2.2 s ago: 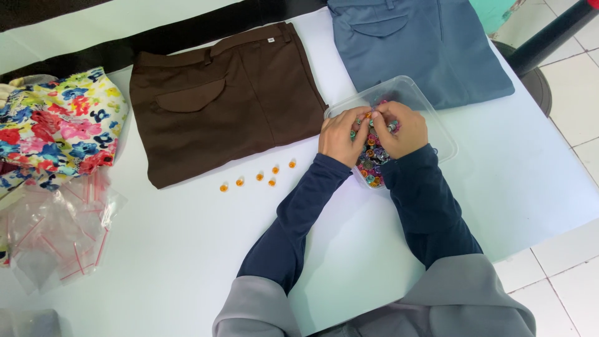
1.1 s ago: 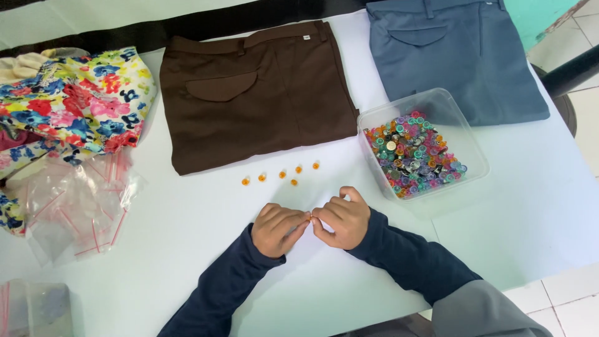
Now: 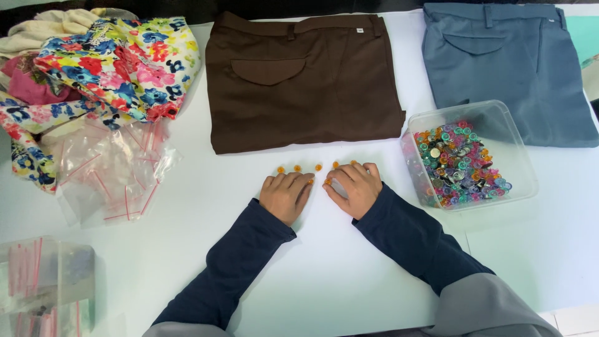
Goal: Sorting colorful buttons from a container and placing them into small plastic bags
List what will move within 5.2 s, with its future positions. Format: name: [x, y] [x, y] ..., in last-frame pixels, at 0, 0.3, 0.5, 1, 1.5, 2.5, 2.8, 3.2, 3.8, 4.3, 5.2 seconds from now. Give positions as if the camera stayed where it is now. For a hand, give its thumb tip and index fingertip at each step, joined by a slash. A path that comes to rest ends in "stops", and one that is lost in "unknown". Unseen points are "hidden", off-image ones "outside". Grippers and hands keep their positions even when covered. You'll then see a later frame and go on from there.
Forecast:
left hand: [309, 186]/[311, 178] [309, 186]/[310, 174] [303, 183]/[301, 170] [282, 178]/[279, 163] [282, 178]/[280, 165] [292, 177]/[290, 161] [281, 177]/[283, 160] [282, 176]/[283, 160] [296, 174]/[294, 167] [296, 176]/[292, 161] [308, 181]/[306, 175]
right hand: [327, 183]/[329, 178] [326, 184]/[328, 175] [352, 169]/[349, 162] [352, 170]/[351, 157] [354, 169]/[352, 159] [349, 169]/[350, 153] [355, 171]/[352, 156] [348, 169]/[349, 155] [336, 171]/[335, 163] [345, 166]/[339, 157] [327, 181]/[328, 174]

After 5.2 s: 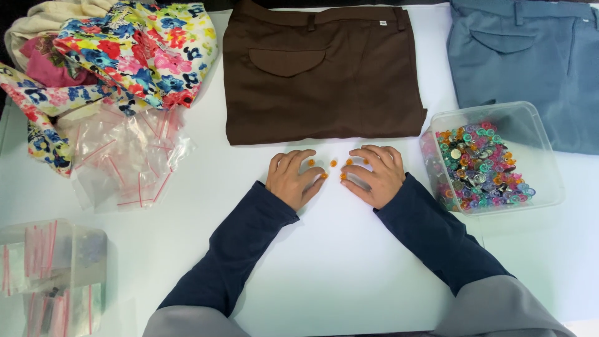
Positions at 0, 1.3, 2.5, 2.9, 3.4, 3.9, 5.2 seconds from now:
small clear zip bag with red seal: hidden hidden [201, 156] [209, 167] [261, 209] [292, 169] [307, 159]
left hand: [322, 177]/[320, 171] [228, 225]/[213, 212] [212, 170]/[205, 153] [212, 176]/[201, 168] [264, 209]/[261, 205] [292, 171]/[295, 162] [280, 186]/[271, 179]
right hand: [343, 178]/[344, 170] [251, 226]/[244, 211] [210, 170]/[212, 167] [224, 179]/[221, 171] [275, 215]/[265, 194] [319, 187]/[318, 180] [320, 185]/[323, 184]

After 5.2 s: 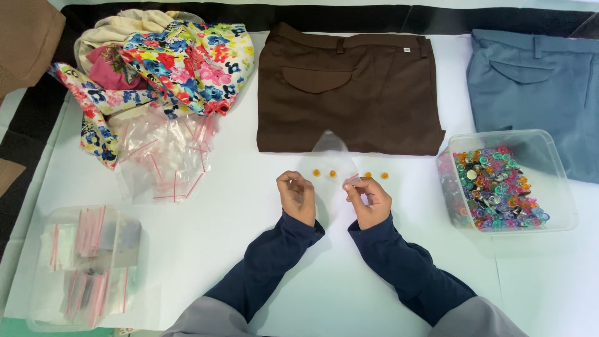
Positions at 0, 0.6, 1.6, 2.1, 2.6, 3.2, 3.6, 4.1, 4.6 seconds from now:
small clear zip bag with red seal: [333, 161] [346, 162] [334, 168] [334, 173] [327, 184] [323, 190] [332, 195] [333, 194] [329, 193]
left hand: [305, 185]/[298, 177] [337, 190]/[335, 188] [336, 191]/[334, 190] [335, 193]/[337, 192] [332, 201]/[337, 205] [342, 204]/[337, 210] [340, 197]/[347, 181] [346, 196]/[341, 176] [343, 192]/[335, 172]
right hand: [344, 186]/[346, 185] [339, 189]/[342, 194] [341, 189]/[340, 187] [346, 190]/[341, 193] [352, 198]/[346, 198] [344, 191]/[341, 188] [344, 190]/[340, 193] [349, 186]/[351, 177] [339, 190]/[336, 189]

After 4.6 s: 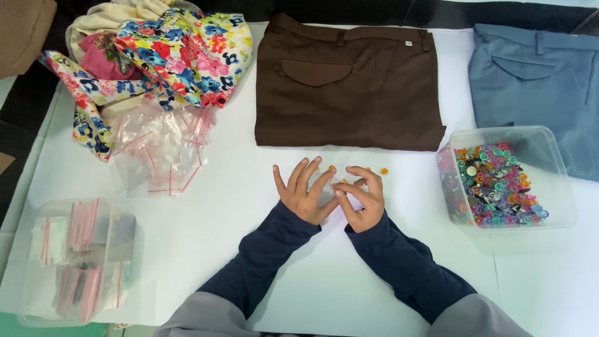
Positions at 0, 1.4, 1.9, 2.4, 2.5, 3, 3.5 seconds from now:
small clear zip bag with red seal: [328, 191] [342, 175] [329, 175] [325, 184] [324, 184] [317, 177] [305, 165]
left hand: [342, 190]/[334, 169] [332, 180]/[326, 181] [311, 171]/[304, 164] [339, 188]/[338, 169] [339, 189]/[337, 169] [330, 180]/[325, 167] [328, 173]/[304, 148]
right hand: [338, 188]/[335, 186] [356, 179]/[355, 178] [346, 184]/[341, 187] [341, 196]/[334, 187] [341, 197]/[334, 187] [346, 194]/[339, 176] [344, 183]/[347, 174]

